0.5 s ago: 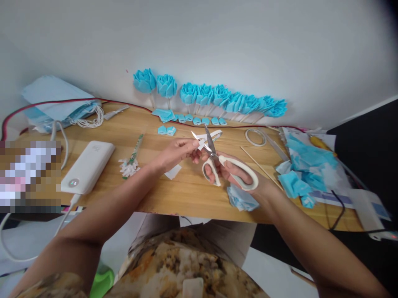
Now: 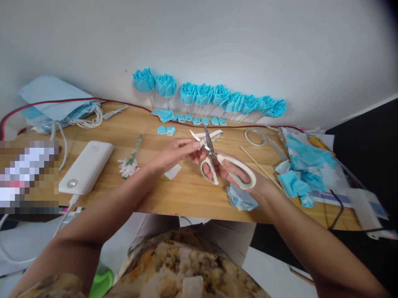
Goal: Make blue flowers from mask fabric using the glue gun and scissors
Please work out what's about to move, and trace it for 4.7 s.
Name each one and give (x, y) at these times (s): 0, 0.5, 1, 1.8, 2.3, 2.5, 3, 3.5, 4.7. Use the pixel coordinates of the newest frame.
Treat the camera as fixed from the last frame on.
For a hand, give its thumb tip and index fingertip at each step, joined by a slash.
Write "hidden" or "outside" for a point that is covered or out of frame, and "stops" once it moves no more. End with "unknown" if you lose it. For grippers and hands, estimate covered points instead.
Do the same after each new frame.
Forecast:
white-handled scissors: (218, 161) (218, 160) (223, 160) (205, 187) (227, 172) (226, 172) (226, 167) (227, 170) (208, 181)
left hand: (202, 144)/(202, 156) (199, 140)/(198, 150) (199, 141)/(199, 150) (200, 139)/(195, 150) (198, 136)/(198, 149) (197, 137)/(198, 150) (200, 143)/(198, 155) (202, 143)/(196, 155) (199, 137)/(190, 151)
right hand: (222, 161)/(202, 163) (223, 160)/(203, 161) (227, 153)/(207, 159) (202, 196)/(195, 183) (236, 176)/(213, 179) (236, 175)/(212, 178) (232, 167)/(210, 173) (230, 168)/(213, 177) (205, 193)/(205, 174)

